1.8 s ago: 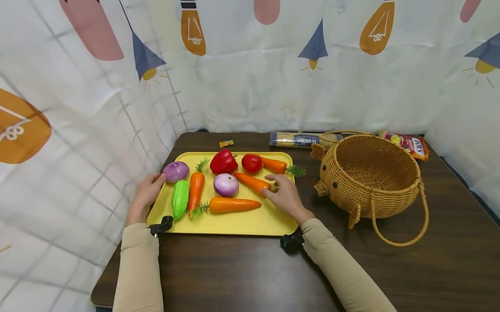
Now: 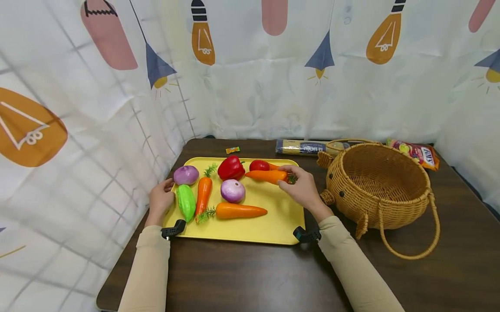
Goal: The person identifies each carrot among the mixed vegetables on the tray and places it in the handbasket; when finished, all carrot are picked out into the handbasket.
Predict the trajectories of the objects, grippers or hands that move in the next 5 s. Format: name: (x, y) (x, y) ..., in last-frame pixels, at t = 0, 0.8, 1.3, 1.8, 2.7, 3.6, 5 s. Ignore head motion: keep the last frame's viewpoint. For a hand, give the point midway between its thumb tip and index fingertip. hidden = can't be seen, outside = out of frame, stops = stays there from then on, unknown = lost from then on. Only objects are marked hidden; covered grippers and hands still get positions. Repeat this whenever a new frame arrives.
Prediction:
orange carrot with green leaves: (269, 176) (294, 154) (325, 144) (378, 143) (382, 163) (351, 177) (351, 177)
right hand: (271, 176) (299, 156) (334, 146) (389, 146) (397, 153) (354, 143) (279, 167)

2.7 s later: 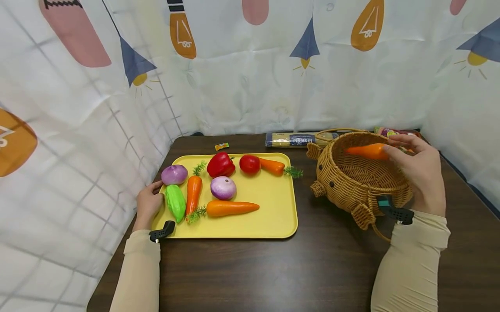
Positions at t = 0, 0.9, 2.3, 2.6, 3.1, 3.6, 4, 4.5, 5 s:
orange carrot with green leaves: (370, 152) (340, 168) stops
orange carrot with green leaves: (271, 166) (271, 166) (270, 167) (270, 167) (268, 164) (267, 165) (270, 160) (270, 150) (271, 148)
right hand: (384, 142) (341, 134) (268, 162) (266, 160) (260, 161) (263, 167) (269, 164) (267, 154) (273, 152)

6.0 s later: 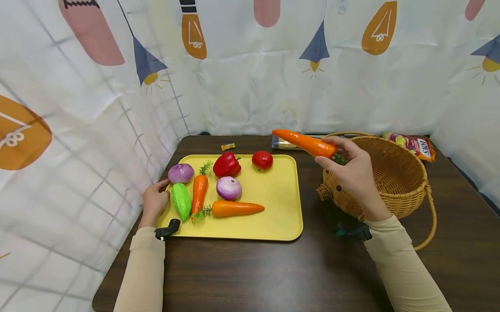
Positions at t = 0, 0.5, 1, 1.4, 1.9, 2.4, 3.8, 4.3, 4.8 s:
orange carrot with green leaves: (307, 144) (342, 134) (371, 133) (376, 140) (388, 147) (386, 150) hidden (357, 178) (357, 178)
right hand: (316, 149) (350, 139) (384, 138) (394, 143) (402, 149) (397, 151) (313, 155) (278, 180) (254, 194)

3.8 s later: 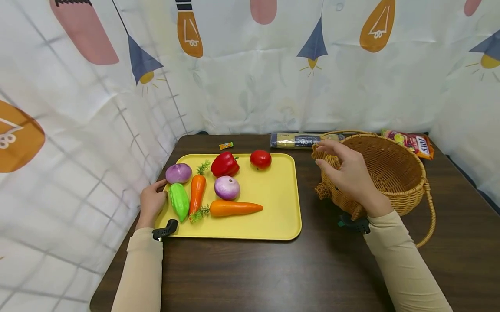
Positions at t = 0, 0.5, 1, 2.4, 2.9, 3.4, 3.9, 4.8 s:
thick orange carrot with green leaves: (234, 208) (234, 208) (234, 208) (234, 208) (235, 207) (236, 206) (238, 203) (261, 169)
right hand: (312, 154) (276, 180) (252, 194) (237, 211) (236, 208) (236, 205) (239, 201) (266, 168)

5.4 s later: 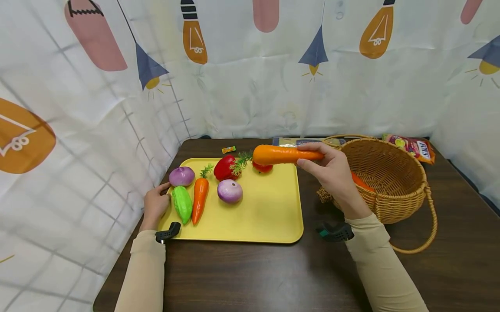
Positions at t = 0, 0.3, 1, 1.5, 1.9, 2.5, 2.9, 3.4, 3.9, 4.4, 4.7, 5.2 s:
thick orange carrot with green leaves: (284, 155) (306, 145) (370, 135) (394, 138) (402, 146) (399, 150) (390, 155) (371, 163) (375, 178) stops
right hand: (293, 154) (317, 145) (380, 135) (404, 136) (412, 142) (408, 146) (395, 150) (388, 149) (385, 145) (346, 145) (319, 152) (272, 175)

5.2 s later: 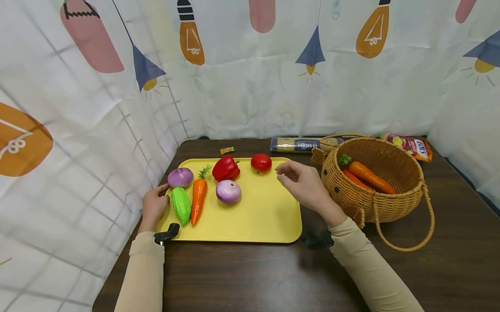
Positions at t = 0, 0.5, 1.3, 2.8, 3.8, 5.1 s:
orange carrot with green leaves: (198, 199) (198, 199) (198, 199) (199, 197) (205, 197) (217, 182)
right hand: (270, 175) (243, 194) (200, 212) (187, 205) (197, 201) (221, 179)

